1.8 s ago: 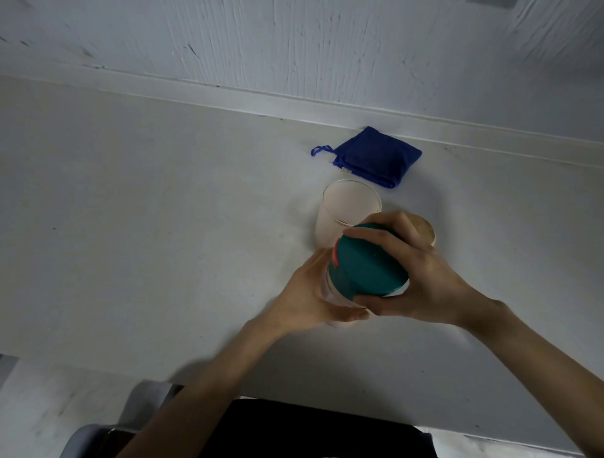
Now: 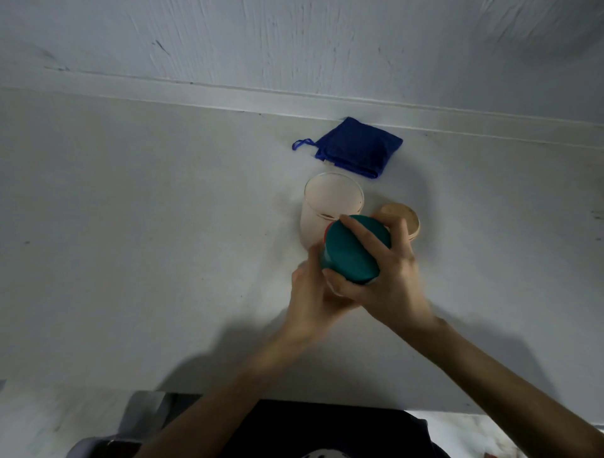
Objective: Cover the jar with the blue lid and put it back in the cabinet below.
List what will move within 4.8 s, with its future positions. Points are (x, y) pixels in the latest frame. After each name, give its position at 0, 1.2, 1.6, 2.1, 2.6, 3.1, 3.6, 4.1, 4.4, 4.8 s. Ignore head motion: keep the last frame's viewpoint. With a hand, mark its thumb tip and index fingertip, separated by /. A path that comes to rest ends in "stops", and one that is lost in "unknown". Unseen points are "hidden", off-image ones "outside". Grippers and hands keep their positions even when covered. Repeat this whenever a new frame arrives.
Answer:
teal lid with red tab: (356, 248) (357, 254) (370, 265) (372, 268) (370, 270) (497, 88) outside (480, 216) outside outside
plastic jar of brown powder: (340, 288) (340, 294) (349, 306) (353, 310) (353, 312) (454, 193) (459, 124) (419, 434) outside outside
left hand: (370, 288)/(335, 238) (369, 283)/(337, 242) (352, 303)/(344, 255) (352, 309)/(354, 264) (350, 317)/(348, 279) (499, 196)/(447, 100) (513, 102)/outside outside/(390, 301) outside outside
right hand: (329, 267)/(345, 216) (326, 273)/(352, 222) (351, 299)/(372, 211) (365, 314)/(376, 261) (347, 321)/(373, 265) (494, 170)/(482, 104) (542, 78)/outside outside/(445, 254) outside/(404, 453) outside

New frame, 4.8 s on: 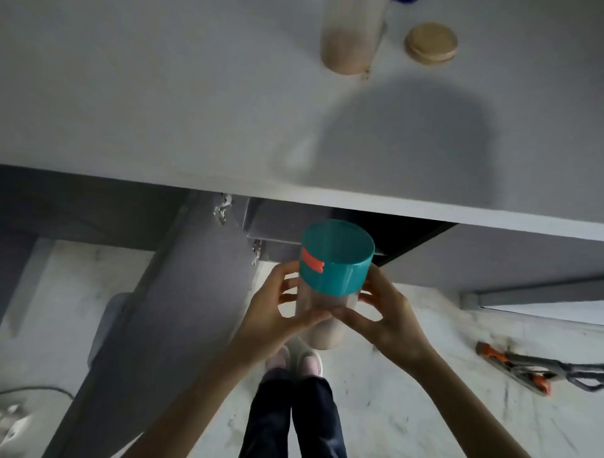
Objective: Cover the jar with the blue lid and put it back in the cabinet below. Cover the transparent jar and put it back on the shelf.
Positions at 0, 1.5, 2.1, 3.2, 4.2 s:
teal lid with red tab: (336, 255) (310, 213) (310, 213) hidden hidden
plastic jar of brown powder: (325, 318) (306, 227) hidden hidden hidden
transparent glass jar: (351, 34) (351, 34) (351, 34) (355, 12) (355, 12)
round wooden lid: (431, 43) (431, 43) (431, 43) (431, 37) outside
left hand: (336, 313)/(314, 269) (304, 240)/(293, 215) (367, 242)/(358, 220) outside (379, 2)/outside
right hand: (333, 311)/(343, 260) (317, 235)/(326, 210) (404, 255)/(396, 222) (418, 46)/(440, 12) outside

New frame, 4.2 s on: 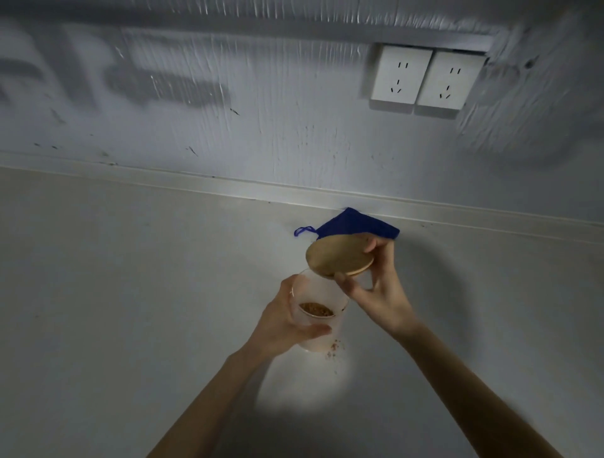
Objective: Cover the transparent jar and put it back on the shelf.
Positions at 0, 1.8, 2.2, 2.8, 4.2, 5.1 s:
transparent glass jar: (318, 310) (315, 318) (329, 288) (418, 57) outside outside
round wooden lid: (340, 255) (318, 289) (338, 252) outside hidden hidden
left hand: (333, 328)/(310, 277) (325, 330)/(303, 282) (338, 304)/(319, 247) (417, 27)/outside outside outside
right hand: (336, 280)/(358, 249) (309, 328)/(337, 275) (331, 298)/(347, 259) (483, 12)/outside outside outside

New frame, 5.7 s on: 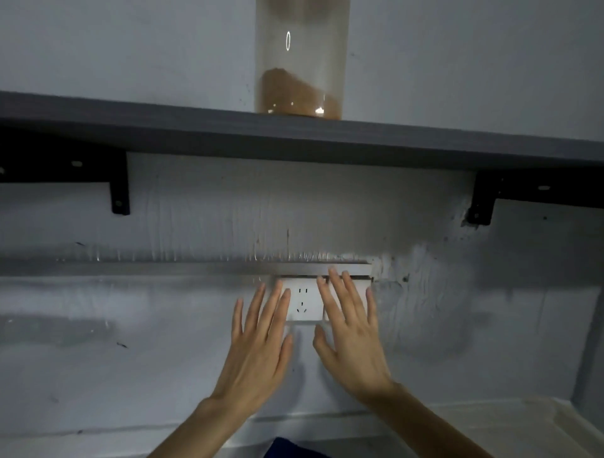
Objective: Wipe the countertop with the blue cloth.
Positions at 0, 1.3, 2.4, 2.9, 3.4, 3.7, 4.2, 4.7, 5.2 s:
blue cloth: (293, 449) hidden hidden hidden outside outside outside outside outside

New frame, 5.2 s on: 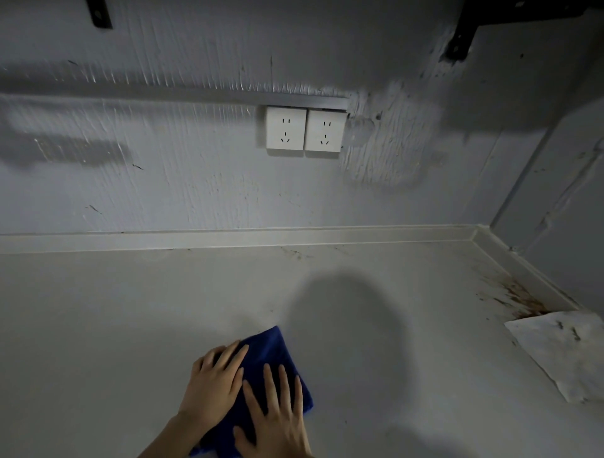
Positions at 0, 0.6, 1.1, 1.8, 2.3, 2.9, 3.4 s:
blue cloth: (255, 389) (265, 394) (271, 382) (277, 346) (273, 319) (273, 274) (273, 269)
left hand: (238, 358)/(243, 357) (245, 376)/(244, 374) (276, 365)/(280, 346) (265, 327)/(265, 308) (261, 293)/(259, 290) (267, 257)/(264, 243) (268, 248)/(256, 234)
right hand: (234, 442)/(245, 394) (267, 423)/(259, 382) (181, 416)/(200, 383) (280, 354)/(282, 320) (276, 308)/(285, 308) (275, 269)/(276, 250) (271, 264)/(280, 242)

